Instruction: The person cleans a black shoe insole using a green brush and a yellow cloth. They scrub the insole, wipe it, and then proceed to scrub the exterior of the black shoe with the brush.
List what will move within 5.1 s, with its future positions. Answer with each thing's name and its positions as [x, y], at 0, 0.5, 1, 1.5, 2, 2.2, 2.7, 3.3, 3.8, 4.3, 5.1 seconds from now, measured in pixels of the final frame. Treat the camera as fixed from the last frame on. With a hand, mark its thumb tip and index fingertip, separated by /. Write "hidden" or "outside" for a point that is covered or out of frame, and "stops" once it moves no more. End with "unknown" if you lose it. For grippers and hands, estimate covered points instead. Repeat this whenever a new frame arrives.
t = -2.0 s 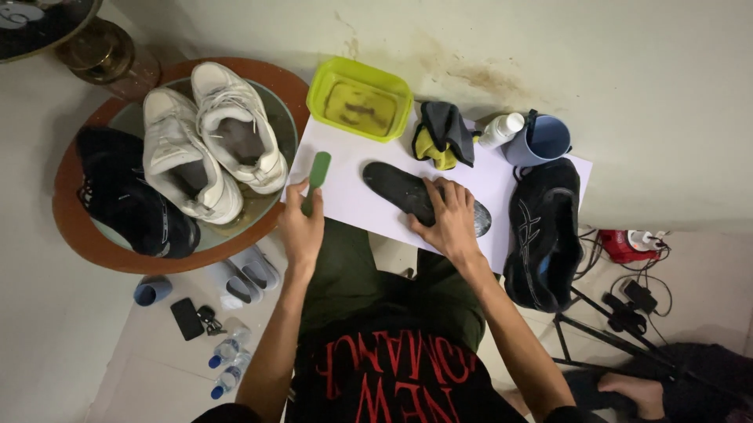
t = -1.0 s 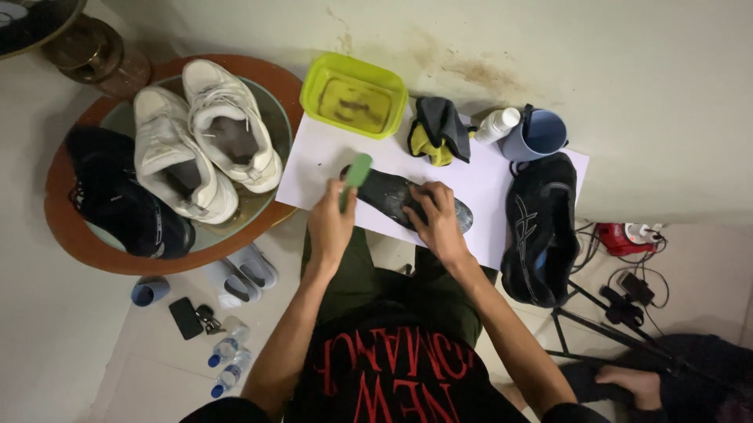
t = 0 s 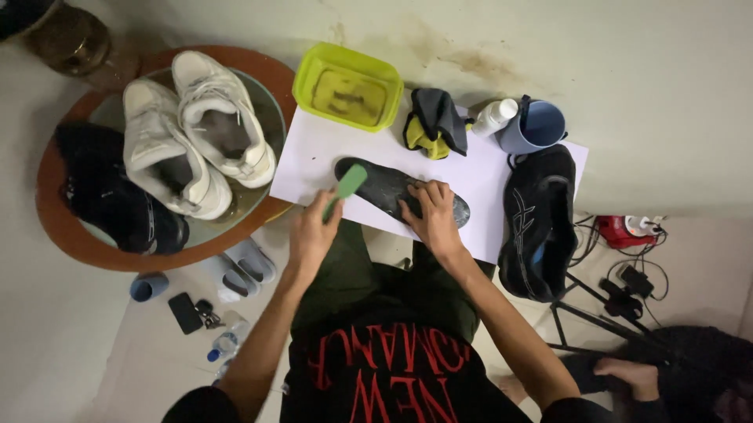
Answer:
green scrub brush: [344, 190] [368, 194] [354, 88] [363, 88] [339, 87] [345, 98] [349, 177] [347, 173] [387, 202] [353, 181] [367, 166]
left hand: [343, 205]/[338, 202] [370, 208]/[368, 207] [351, 91]/[350, 84] [352, 91]/[351, 95] [330, 83]/[329, 81] [334, 98]/[339, 94] [346, 204]/[350, 193] [345, 191]/[349, 183] [384, 222]/[385, 210] [350, 202]/[350, 196] [370, 190]/[371, 186]

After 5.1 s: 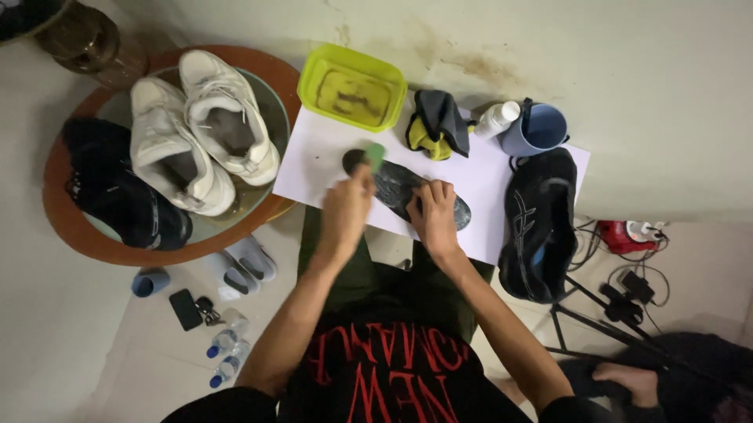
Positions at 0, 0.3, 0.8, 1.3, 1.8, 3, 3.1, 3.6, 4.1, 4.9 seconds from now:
green scrub brush: [369, 163] [355, 163] [345, 187] [338, 185] [360, 188] [379, 183] [350, 154] [370, 159] [351, 153] [351, 203]
left hand: [372, 188]/[373, 184] [353, 180]/[355, 175] [338, 198]/[344, 179] [327, 183]/[330, 172] [351, 183]/[352, 185] [363, 179]/[368, 180] [332, 158]/[336, 156] [359, 168]/[360, 165] [348, 161]/[340, 164] [358, 219]/[354, 221]
right hand: [415, 199]/[414, 196] [415, 198]/[416, 196] [405, 201]/[410, 186] [407, 203]/[394, 185] [409, 203]/[394, 185] [411, 207]/[404, 186] [410, 207]/[407, 185] [411, 206]/[413, 177] [405, 207]/[393, 174] [405, 204]/[390, 170]

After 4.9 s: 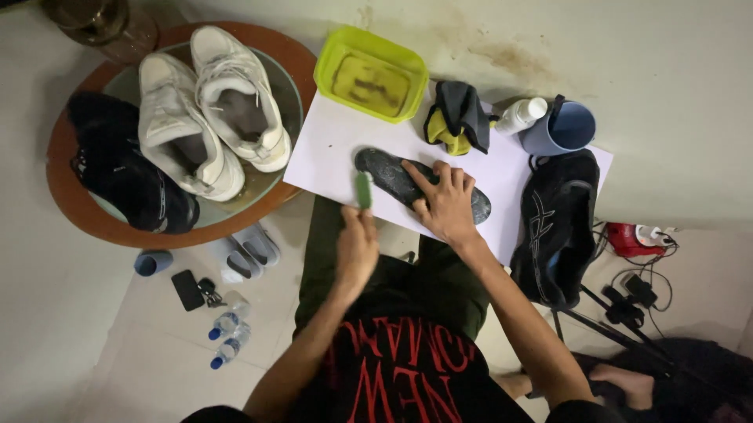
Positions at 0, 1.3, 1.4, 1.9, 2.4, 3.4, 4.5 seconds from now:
green scrub brush: [364, 199] [362, 141] [389, 151] [407, 183] [379, 181] [345, 61] [338, 76]
black shoe insole: [421, 184] [423, 187] [424, 188] [422, 185] [425, 184] [426, 183] [450, 214]
left hand: [371, 215]/[366, 216] [364, 146]/[357, 144] [391, 157]/[390, 152] [403, 191]/[399, 184] [373, 190]/[372, 181] [349, 76]/[337, 56] [462, 149]/[430, 75]
right hand: [419, 201]/[405, 166] [419, 202]/[414, 172] [419, 202]/[416, 173] [418, 202]/[433, 194] [419, 200]/[441, 163] [421, 200]/[436, 168] [502, 87]/[488, 105]

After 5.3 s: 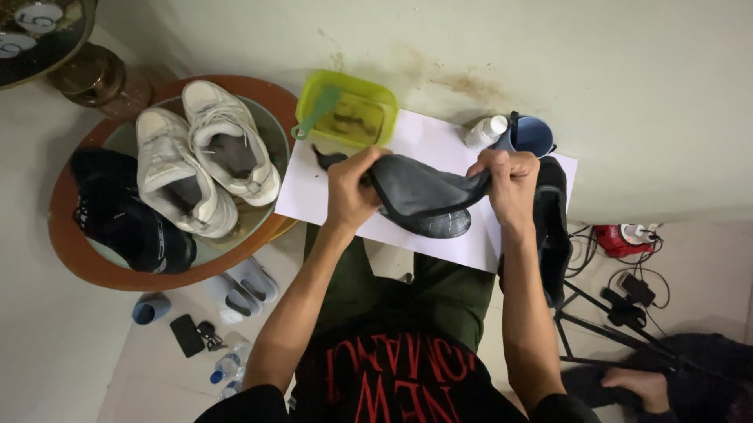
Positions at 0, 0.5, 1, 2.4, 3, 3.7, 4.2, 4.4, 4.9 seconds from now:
yellow and grey cloth: [421, 192] [433, 198] [411, 206] [407, 218] [402, 223] [416, 190] [408, 203] [412, 199] [411, 194]
left hand: [401, 165]/[398, 162] [399, 173]/[404, 161] [427, 201]/[432, 185] [405, 225]/[394, 195] [403, 196]/[389, 200] [410, 199]/[409, 176] [409, 182]/[375, 203] [401, 176]/[391, 175] [363, 150]/[368, 151]
right hand: [500, 146]/[468, 175] [479, 203]/[460, 190] [471, 217]/[488, 186] [406, 228]/[418, 203] [415, 210]/[418, 209] [441, 170]/[440, 178] [440, 194]/[425, 180] [439, 185]/[435, 177] [446, 170]/[431, 173]

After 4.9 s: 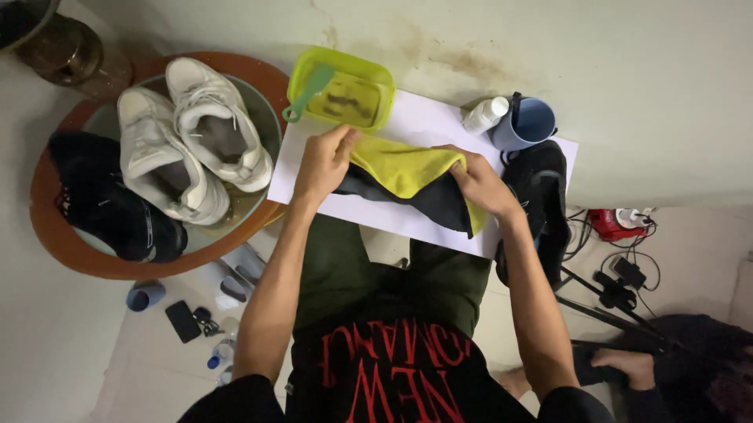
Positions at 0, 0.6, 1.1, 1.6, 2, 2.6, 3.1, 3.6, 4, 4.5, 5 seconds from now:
black shoe insole: hidden hidden [393, 188] [396, 167] hidden hidden hidden hidden hidden hidden hidden
yellow and grey cloth: [407, 180] [405, 184] [396, 150] [393, 146] [415, 131] [396, 159] [400, 177] [413, 188] [414, 192] [413, 192] [418, 174]
left hand: [358, 134]/[362, 135] [344, 126]/[348, 134] [385, 175]/[371, 156] [419, 179]/[426, 150] [420, 191]/[429, 165] [413, 178]/[368, 151] [393, 136]/[327, 109] [398, 145]/[374, 107] [381, 140]/[378, 137] [368, 132]/[376, 143] [415, 170]/[400, 124]
right hand: [444, 156]/[429, 159] [440, 190]/[445, 192] [440, 179]/[435, 178] [438, 180]/[438, 145] [424, 188]/[428, 175] [405, 221]/[406, 200] [441, 211]/[432, 205] [441, 201]/[442, 209] [439, 204]/[444, 215] [434, 208]/[438, 215] [431, 192]/[447, 140]

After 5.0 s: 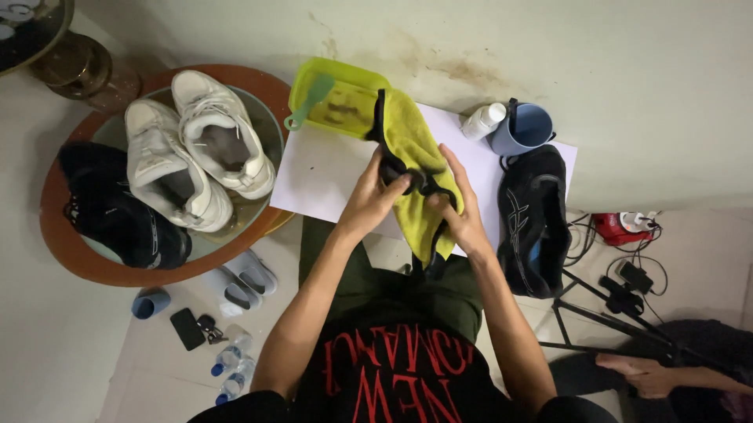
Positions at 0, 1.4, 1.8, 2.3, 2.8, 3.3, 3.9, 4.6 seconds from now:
black shoe insole: hidden [396, 170] [379, 179] [379, 182] [366, 200] [392, 176] [402, 198] [405, 204]
yellow and grey cloth: [416, 179] [473, 174] [471, 163] [432, 124] [431, 134] stops
left hand: [413, 174]/[398, 130] [395, 181]/[392, 164] [372, 180]/[369, 170] [384, 178]/[388, 171] [366, 184]/[377, 198] [316, 154]/[352, 146] [364, 180]/[365, 165] [440, 188]/[452, 178]
right hand: [429, 196]/[445, 145] [541, 157]/[513, 175] [509, 143]/[489, 170] [460, 149]/[456, 113] [398, 192]/[391, 160] [434, 193]/[438, 187] [422, 208]/[415, 200] [527, 217]/[544, 209]

